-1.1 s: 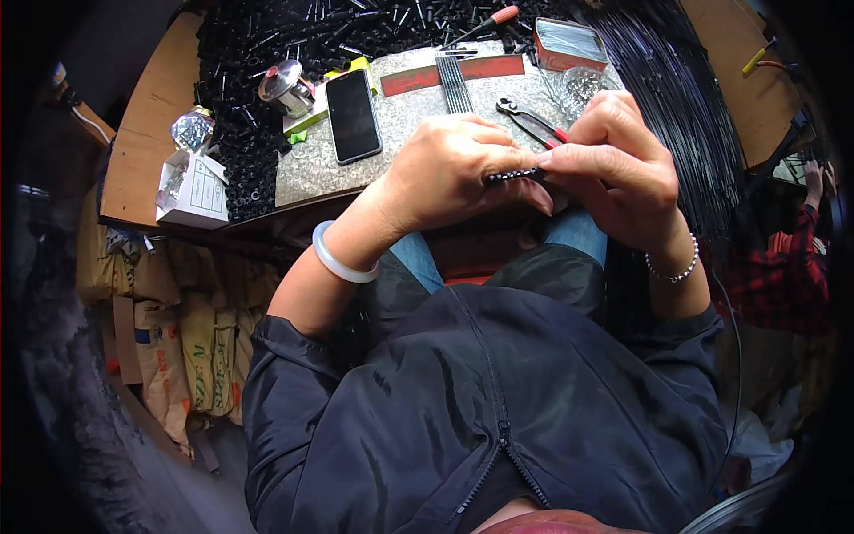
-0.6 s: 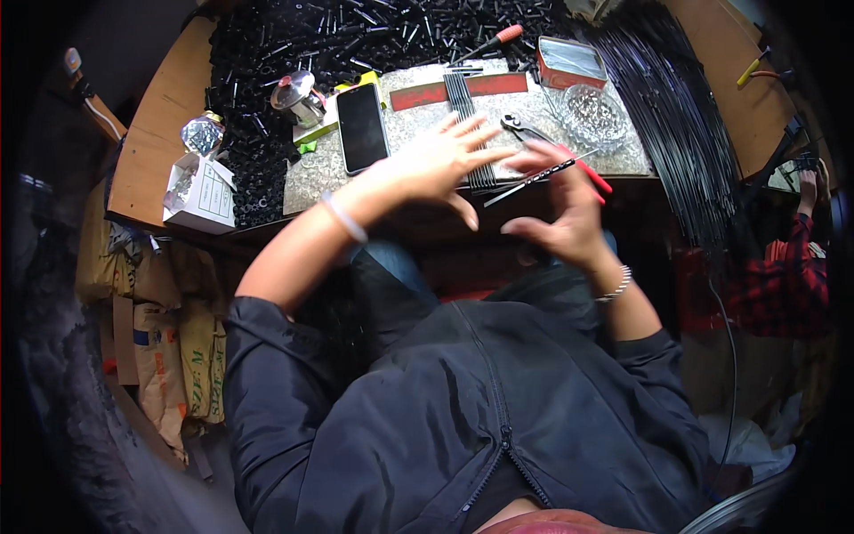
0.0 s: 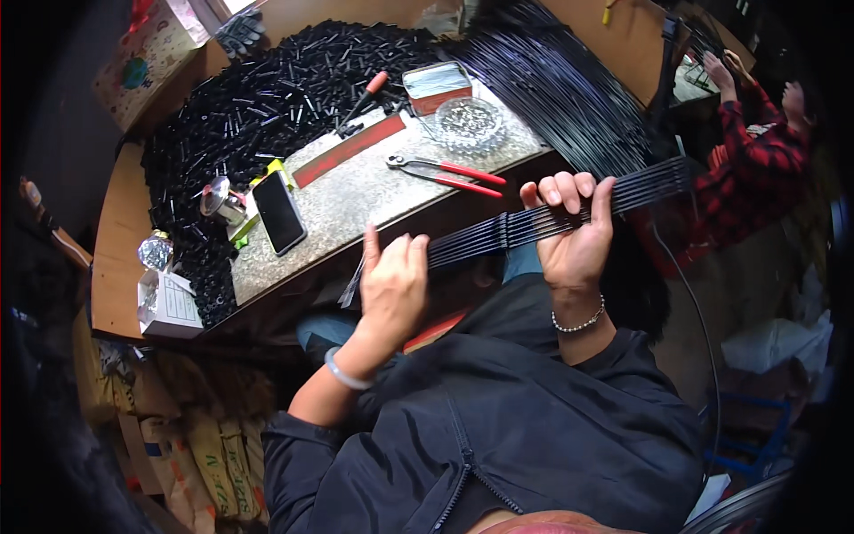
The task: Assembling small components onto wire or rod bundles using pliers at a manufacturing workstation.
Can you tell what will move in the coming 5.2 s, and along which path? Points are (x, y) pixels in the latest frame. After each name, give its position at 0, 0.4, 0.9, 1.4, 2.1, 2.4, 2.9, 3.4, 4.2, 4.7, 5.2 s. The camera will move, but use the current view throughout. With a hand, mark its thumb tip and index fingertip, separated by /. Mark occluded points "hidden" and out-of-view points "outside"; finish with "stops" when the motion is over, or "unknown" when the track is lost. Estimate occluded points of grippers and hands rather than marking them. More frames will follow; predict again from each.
bundle of black umbrella ribs threaded on wires: (514, 228) (241, 252) (401, 237) (430, 233) (439, 303) (442, 327) (456, 346) (435, 357) stops
black plastic tubular runner: hidden hidden hidden hidden hidden hidden (333, 124) (327, 265) (336, 260) stops
small black plastic notch cap: hidden hidden hidden hidden hidden hidden hidden (345, 253) (373, 248) stops
left hand: (425, 264)/(419, 237) (354, 264)/(353, 259) (349, 187)/(312, 122) (360, 298)/(449, 218) (274, 148)/(272, 139) (352, 116)/(338, 109) (348, 117)/(353, 127) (348, 254)/(370, 253) (359, 245)/(376, 227) (364, 246)/(381, 231) (365, 245)/(382, 239)
right hand: (616, 178)/(584, 194) (381, 290)/(374, 245) (406, 289)/(402, 293) (430, 227)/(397, 253) unknown

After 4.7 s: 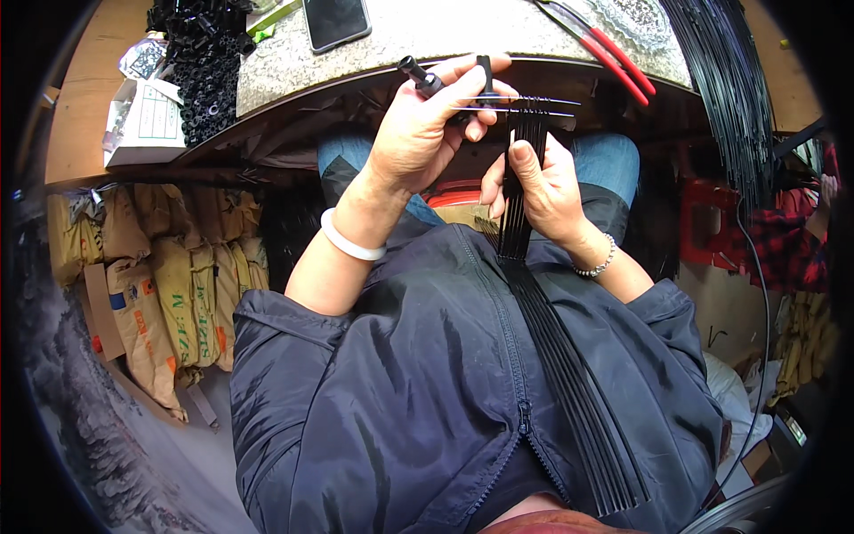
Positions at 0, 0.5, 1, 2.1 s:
black plastic tubular runner: (422, 77) (424, 80) (425, 85) (418, 124)
left hand: (474, 72)/(499, 62) (478, 73)/(500, 74) (489, 82)/(511, 83) (496, 122)/(490, 86)

